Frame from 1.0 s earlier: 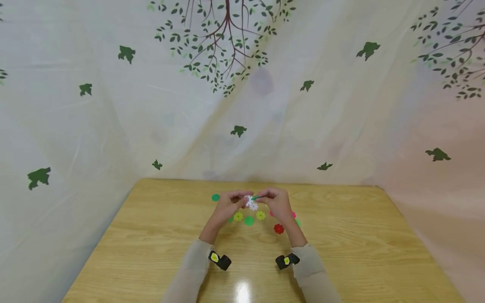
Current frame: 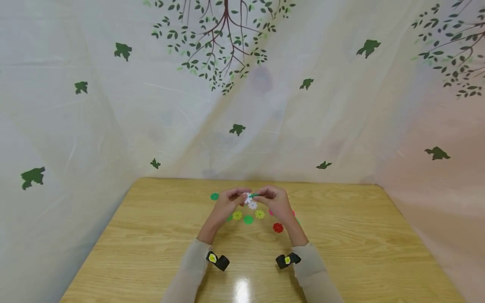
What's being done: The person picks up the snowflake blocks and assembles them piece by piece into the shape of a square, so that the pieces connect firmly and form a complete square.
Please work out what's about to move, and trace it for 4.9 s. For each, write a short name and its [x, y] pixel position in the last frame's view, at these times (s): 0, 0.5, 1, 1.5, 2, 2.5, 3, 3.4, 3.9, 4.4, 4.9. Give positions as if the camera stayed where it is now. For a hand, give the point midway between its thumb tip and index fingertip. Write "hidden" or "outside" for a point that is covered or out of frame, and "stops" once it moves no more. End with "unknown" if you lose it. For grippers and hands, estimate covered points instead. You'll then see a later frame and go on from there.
white snowflake block: [248, 199] [243, 200] [237, 200] [229, 197] [228, 196] [232, 196] [234, 197] [236, 198] [238, 198] [238, 209] [231, 207]
dark green snowflake block: [253, 195] [249, 197] [245, 195] [235, 192] [235, 191] [240, 193] [243, 194] [244, 195] [247, 197] hidden hidden
light green snowflake block: [248, 220] [248, 220] [248, 220] [248, 220] [246, 219] [251, 192] [250, 192] [250, 192] [250, 193] [246, 197] [237, 193]
left hand: [250, 193] [248, 195] [243, 196] [237, 191] [236, 190] [241, 192] [244, 193] [245, 194] [246, 195] [247, 197] [239, 193]
right hand: [255, 196] [251, 197] [250, 199] [247, 218] [248, 217] [252, 190] [251, 189] [252, 190] [253, 190] [248, 193] [252, 195]

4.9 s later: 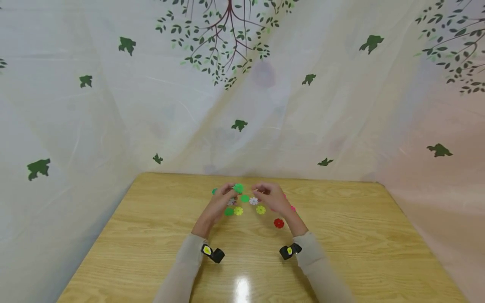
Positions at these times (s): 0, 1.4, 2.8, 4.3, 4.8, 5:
light green snowflake block: [239, 189] [236, 190] [245, 196] [243, 197] [237, 196] [235, 195]
yellow snowflake block: [261, 210] [260, 210] [248, 191] [247, 189] [241, 187] [240, 185]
right hand: [253, 191] [262, 211] [252, 189] [249, 187] [251, 187] [253, 194]

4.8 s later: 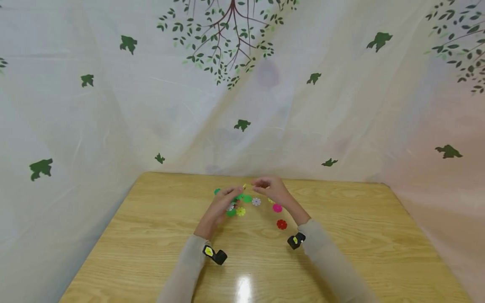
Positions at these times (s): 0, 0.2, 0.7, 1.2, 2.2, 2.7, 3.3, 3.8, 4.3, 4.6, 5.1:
white snowflake block: [231, 207] [230, 207] [230, 207] [231, 207] [236, 210] [238, 209] [237, 213] [237, 216] [235, 218] stops
dark green snowflake block: [235, 202] [234, 202] [233, 202] [235, 202] hidden hidden hidden [240, 209] [238, 211] stops
white snowflake block: [256, 201] [256, 201] [255, 201] [258, 199] [256, 187] [255, 185] [255, 187] [250, 188] [243, 188] stops
right hand: [254, 187] [256, 194] [255, 201] [257, 197] [256, 183] [256, 181] [256, 183] [254, 183] [266, 190] [278, 204] [278, 208]

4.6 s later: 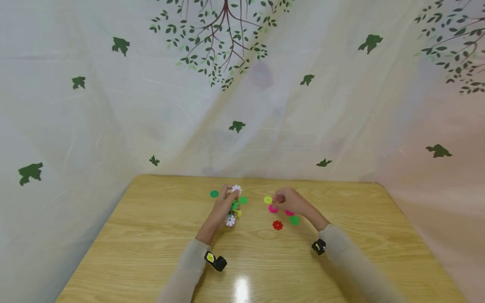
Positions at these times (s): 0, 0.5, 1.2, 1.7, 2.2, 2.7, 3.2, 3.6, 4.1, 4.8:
white snowflake block: [230, 221] [230, 221] [231, 224] [231, 223] [233, 223] [239, 224] [241, 225] [242, 225] [240, 226] [233, 221]
pink snowflake block: [273, 209] [272, 208] [257, 194] [247, 192] [247, 193] [250, 193] [250, 193] [250, 193] [246, 194] [240, 191]
left hand: [239, 189] [238, 193] [238, 193] [238, 192] [239, 191] [241, 193] [243, 194] [243, 194] [246, 197] [240, 190]
right hand: [274, 205] [273, 209] [257, 193] [248, 193] [248, 194] [250, 193] [251, 194] [251, 193] [247, 193] [266, 195]

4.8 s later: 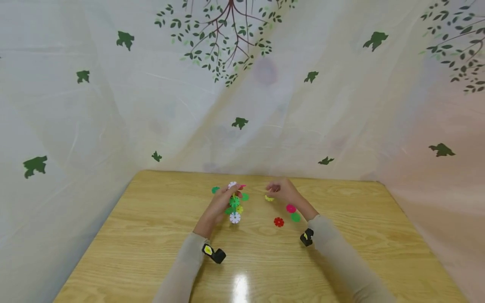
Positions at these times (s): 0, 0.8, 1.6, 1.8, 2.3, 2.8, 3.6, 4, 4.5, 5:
white snowflake block: [235, 217] [235, 217] [237, 216] [238, 215] [240, 215] [242, 216] [244, 222] [239, 224] stops
pink snowflake block: [242, 187] [242, 187] [244, 185] [245, 185] [245, 185] [245, 186] [241, 189] [237, 188] [232, 186] [232, 187]
yellow snowflake block: [269, 198] [268, 198] [253, 182] [253, 183] [253, 181] [251, 181] [247, 186] [243, 187] [240, 185] [239, 186]
right hand: [268, 192] [268, 199] [254, 181] [254, 181] [254, 180] [254, 180] [251, 183] [247, 185] [248, 190] [245, 198]

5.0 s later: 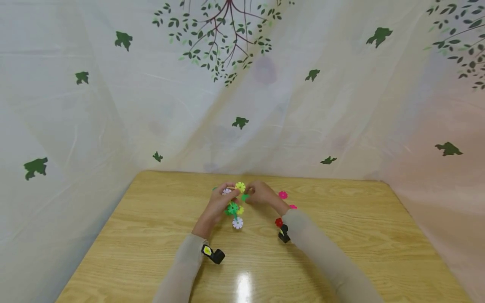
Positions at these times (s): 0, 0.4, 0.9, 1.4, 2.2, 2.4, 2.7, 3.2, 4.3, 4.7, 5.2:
white snowflake block: [237, 223] [237, 225] [235, 226] [235, 227] [237, 229] [236, 229] [242, 231] [249, 230] [240, 222] [240, 222] [244, 228]
dark green snowflake block: [235, 215] [234, 217] [233, 218] [233, 219] [236, 221] [236, 221] [240, 222] [245, 224] [235, 217] [235, 217] [240, 222]
light green snowflake block: [233, 208] [232, 209] [231, 211] [233, 212] [235, 213] [235, 214] [237, 214] [240, 217] [229, 211] [230, 211] [234, 216]
yellow snowflake block: [240, 187] [240, 187] [241, 190] [243, 191] [246, 192] [246, 192] [247, 193] [241, 191] [230, 190] [230, 191] [236, 198]
light green snowflake block: [245, 198] [250, 200] [253, 187] [251, 188] [253, 190] [253, 191] [253, 190] [247, 188] [233, 181] [232, 181] [239, 188]
yellow snowflake block: [240, 210] [240, 210] [240, 210] [240, 210] [240, 210] [240, 210] [240, 210] [240, 210] [240, 210] [239, 210] [249, 198]
right hand: [246, 198] [252, 200] [254, 186] [254, 187] [255, 189] [255, 189] [253, 189] [250, 185] [240, 208] [242, 210] [250, 196]

